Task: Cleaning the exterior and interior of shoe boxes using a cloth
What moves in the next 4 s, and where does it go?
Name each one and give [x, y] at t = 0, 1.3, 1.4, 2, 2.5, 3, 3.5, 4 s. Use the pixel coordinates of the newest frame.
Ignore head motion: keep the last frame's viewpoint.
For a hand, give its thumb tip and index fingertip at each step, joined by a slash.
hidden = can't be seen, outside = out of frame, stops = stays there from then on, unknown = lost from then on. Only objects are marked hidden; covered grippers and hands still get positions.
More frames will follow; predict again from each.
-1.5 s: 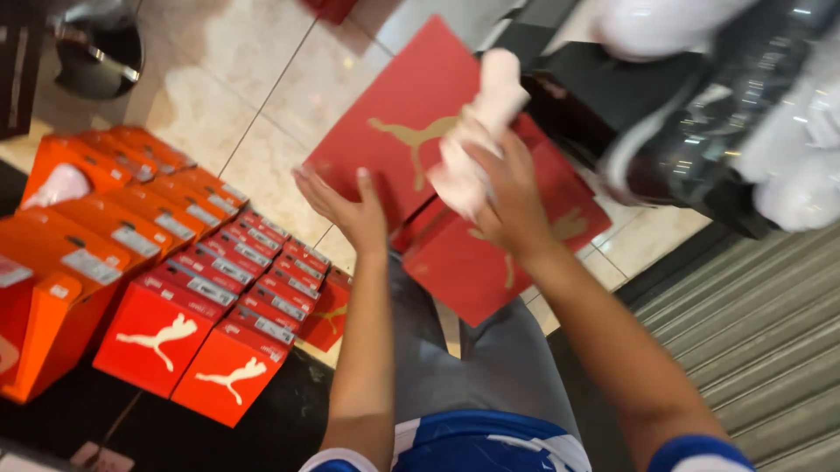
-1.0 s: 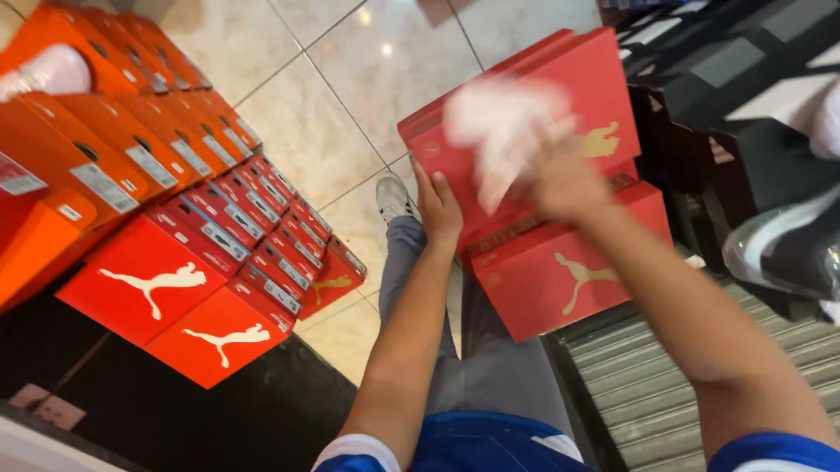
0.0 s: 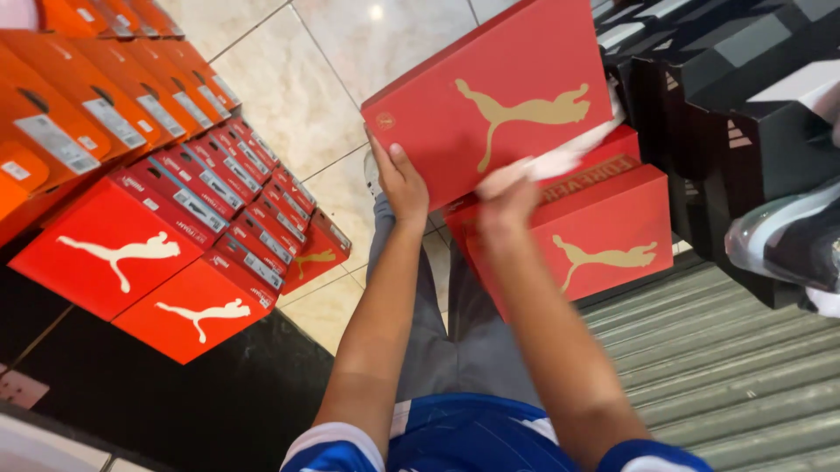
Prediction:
pale pink cloth: [558, 159] [399, 173] [417, 206] [547, 233] [606, 204] [619, 195] [498, 268] [310, 203]
red Puma shoe box with gold logo: [492, 105] [492, 104] [492, 110] [539, 169] [536, 180] [538, 174] [542, 163] [486, 104]
left hand: [397, 143]/[370, 122] [406, 169]/[387, 141] [411, 188]/[397, 155] [529, 259]/[562, 221] [622, 224]/[650, 189] [640, 198]/[658, 160] [477, 275]/[497, 249] [310, 190]/[295, 175]
right hand: [528, 169]/[518, 161] [519, 102]/[593, 12] [521, 109]/[596, 17] [697, 238]/[714, 206] [696, 240]/[703, 217] [690, 241]/[697, 219] [705, 222]/[717, 198] [565, 49]/outside

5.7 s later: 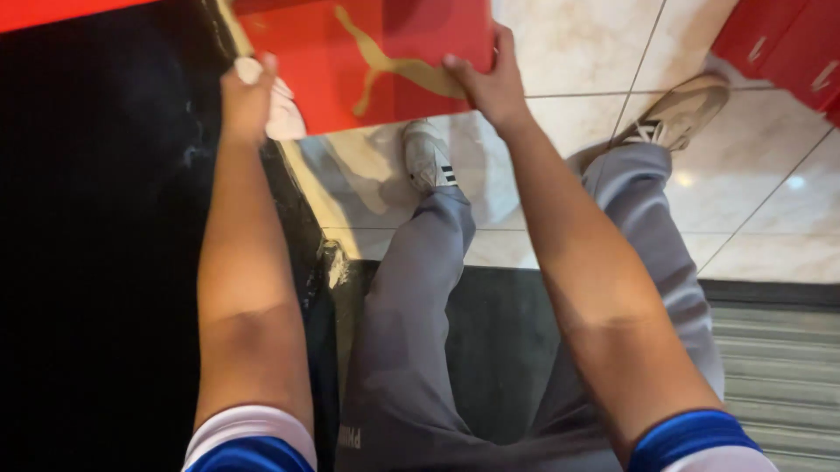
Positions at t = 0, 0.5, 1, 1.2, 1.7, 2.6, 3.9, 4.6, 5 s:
pale pink cloth: [277, 108] [268, 90] [345, 152] [745, 274] hidden hidden hidden hidden outside
red Puma shoe box with gold logo: [367, 59] [362, 48] [380, 26] stops
left hand: [272, 60]/[274, 70] [246, 35]/[254, 38] [307, 105]/[308, 106] [809, 327]/[770, 253] unknown
right hand: [452, 61]/[481, 23] [438, 45]/[470, 6] [519, 151]/[535, 107] [687, 321]/[702, 240] unknown

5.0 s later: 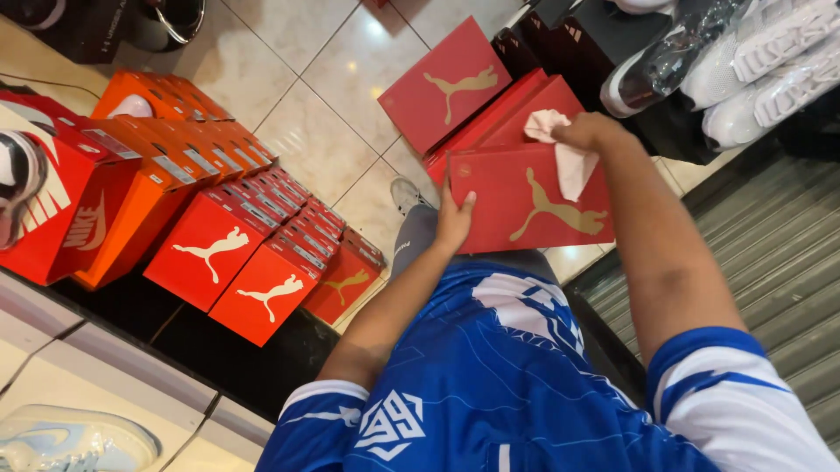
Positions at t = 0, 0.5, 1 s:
pale pink cloth: [564, 151] [531, 216] [606, 170]
right hand: [542, 132]/[565, 132] [536, 236]/[517, 207] [592, 191]/[590, 164]

